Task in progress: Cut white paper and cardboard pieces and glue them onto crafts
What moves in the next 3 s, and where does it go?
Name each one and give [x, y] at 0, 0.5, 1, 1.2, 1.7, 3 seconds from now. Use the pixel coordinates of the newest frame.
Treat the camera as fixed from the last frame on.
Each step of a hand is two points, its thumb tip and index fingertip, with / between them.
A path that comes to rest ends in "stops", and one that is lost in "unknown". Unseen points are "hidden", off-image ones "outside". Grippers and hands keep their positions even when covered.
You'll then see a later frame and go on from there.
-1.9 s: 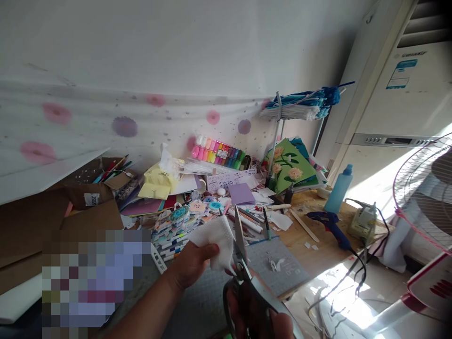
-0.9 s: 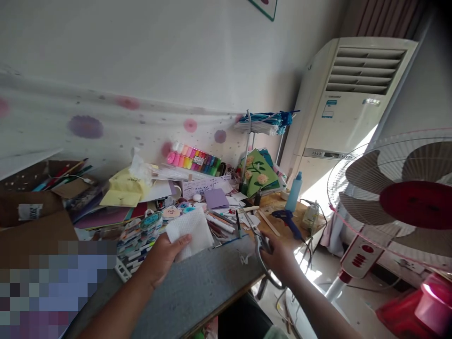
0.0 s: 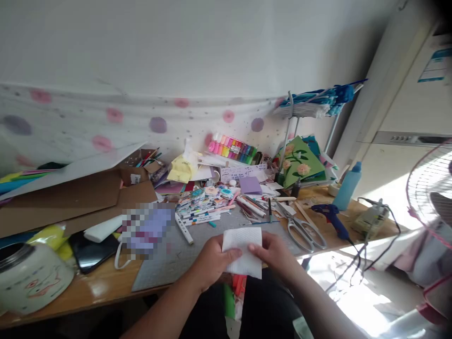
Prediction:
white paper sheet: [242, 251] [253, 286] [230, 279] [235, 268] [253, 237] [272, 175]
left hand: [244, 250]/[242, 244] [233, 274]/[229, 276] [213, 263]/[208, 268] [214, 255]/[207, 266] [232, 232]/[232, 223] [240, 238]/[234, 245]
right hand: [249, 240]/[248, 239] [254, 266]/[251, 264] [236, 261]/[239, 265] [242, 253]/[247, 259] [256, 229]/[261, 236] [279, 179]/[284, 182]

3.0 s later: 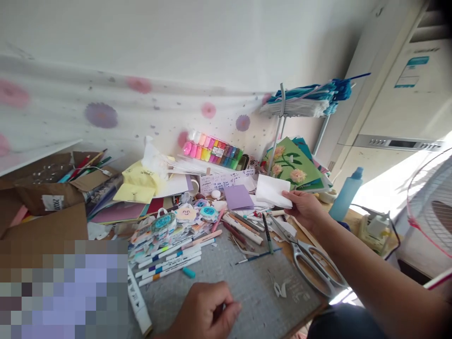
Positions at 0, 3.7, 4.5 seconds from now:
white paper sheet: [273, 191] [261, 206] [261, 206]
thick white marker: [138, 303] [175, 300] [206, 277]
left hand: [236, 307]/[226, 324] outside outside
right hand: [279, 193]/[284, 197] [207, 305]/[214, 309] [239, 268]/[234, 270]

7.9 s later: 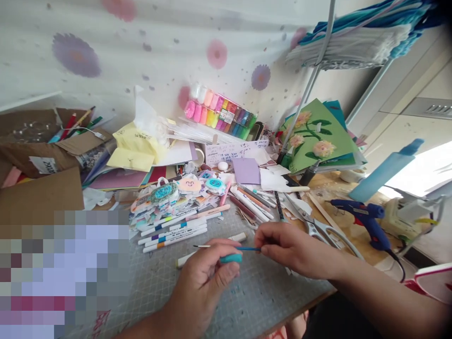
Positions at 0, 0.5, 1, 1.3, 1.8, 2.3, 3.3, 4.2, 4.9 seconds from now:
small teal cap-like piece: [231, 258] [227, 260] [222, 251] [223, 253] [220, 252] [228, 259] [226, 259] [229, 262] [233, 270]
thin blue paintbrush: [230, 248] [225, 256] [225, 251] [229, 250] [221, 251] [217, 257] [216, 256] [215, 256] [212, 263]
left hand: [237, 263]/[243, 258] [232, 263]/[241, 256] [230, 254]/[234, 246] [231, 257]/[234, 246] [229, 255]/[234, 244] [235, 263]/[241, 256] [233, 264]/[240, 255] [234, 265]/[242, 256] [236, 274]/[244, 262]
right hand: [265, 252]/[262, 256] [262, 262]/[254, 266] [257, 254]/[251, 258] [261, 251]/[251, 253] [261, 251]/[249, 256] [258, 260]/[246, 263] [264, 253]/[246, 261] [260, 252]/[247, 259] [256, 253]/[251, 257]

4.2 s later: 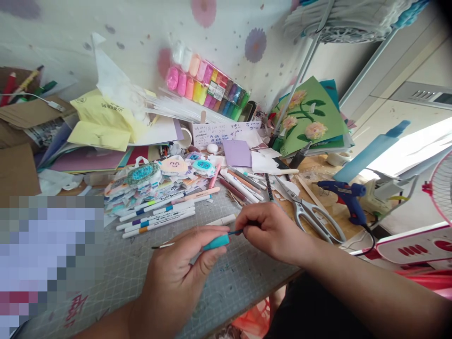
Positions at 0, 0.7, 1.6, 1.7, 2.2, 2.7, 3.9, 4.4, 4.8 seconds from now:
small teal cap-like piece: [216, 243] [221, 251] [223, 253] [221, 250] [225, 260] [224, 254] [226, 258] [224, 256] [229, 264]
thin blue paintbrush: [201, 238] [198, 245] [202, 243] [202, 241] [200, 249] [207, 241] [205, 247] [205, 245] [206, 252]
left hand: [222, 246]/[230, 237] [224, 254]/[232, 242] [224, 258]/[232, 246] [223, 254]/[231, 242] [228, 265]/[238, 250] [226, 258]/[236, 248] [226, 262]/[236, 250] [225, 262]/[235, 251] [234, 270]/[241, 256]
right hand: [249, 231]/[236, 239] [245, 233]/[240, 237] [249, 230]/[243, 235] [250, 228]/[242, 234] [247, 235]/[245, 238] [251, 232]/[239, 239] [250, 234]/[241, 245] [259, 235]/[238, 243] [251, 240]/[239, 249]

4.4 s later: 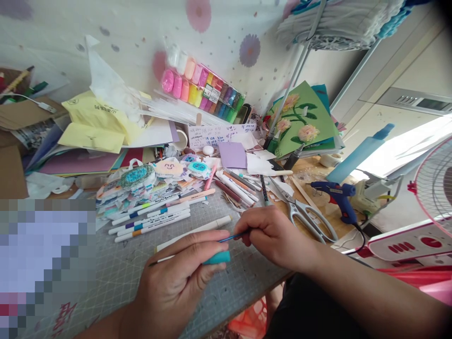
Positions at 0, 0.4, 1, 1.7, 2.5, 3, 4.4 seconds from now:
small teal cap-like piece: [218, 258] [223, 265] [222, 266] [215, 251] [212, 244] [211, 243] [214, 258]
thin blue paintbrush: [199, 247] [200, 254] [201, 253] [200, 237] [201, 238] [199, 238] [196, 247]
left hand: [219, 263]/[229, 252] [227, 272]/[234, 257] [225, 273]/[233, 258] [222, 254]/[231, 246] [222, 247]/[225, 239] [220, 249]/[223, 239] [218, 260]/[226, 249]

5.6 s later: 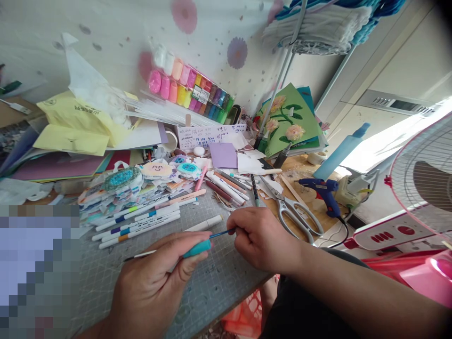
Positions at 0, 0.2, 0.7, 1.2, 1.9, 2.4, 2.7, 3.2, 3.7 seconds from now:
small teal cap-like piece: [197, 249] [192, 237] [195, 244] [186, 228] [193, 237] [194, 237] [195, 239] [187, 227] [192, 233]
thin blue paintbrush: [184, 243] [191, 236] [187, 241] [194, 231] [179, 237] [179, 238] [178, 241] [192, 232] [184, 235]
left hand: [203, 251]/[211, 239] [199, 241]/[204, 233] [202, 250]/[206, 238] [195, 227]/[198, 225] [199, 242]/[202, 231] [196, 242]/[202, 231] [199, 243]/[205, 232] [191, 230]/[194, 222] [196, 237]/[200, 227]
right hand: [241, 234]/[231, 240] [243, 234]/[229, 240] [241, 233]/[231, 242] [238, 232]/[227, 231] [239, 240]/[225, 240] [237, 239]/[227, 244] [235, 241]/[227, 247] [237, 233]/[229, 236] [231, 241]/[218, 248]

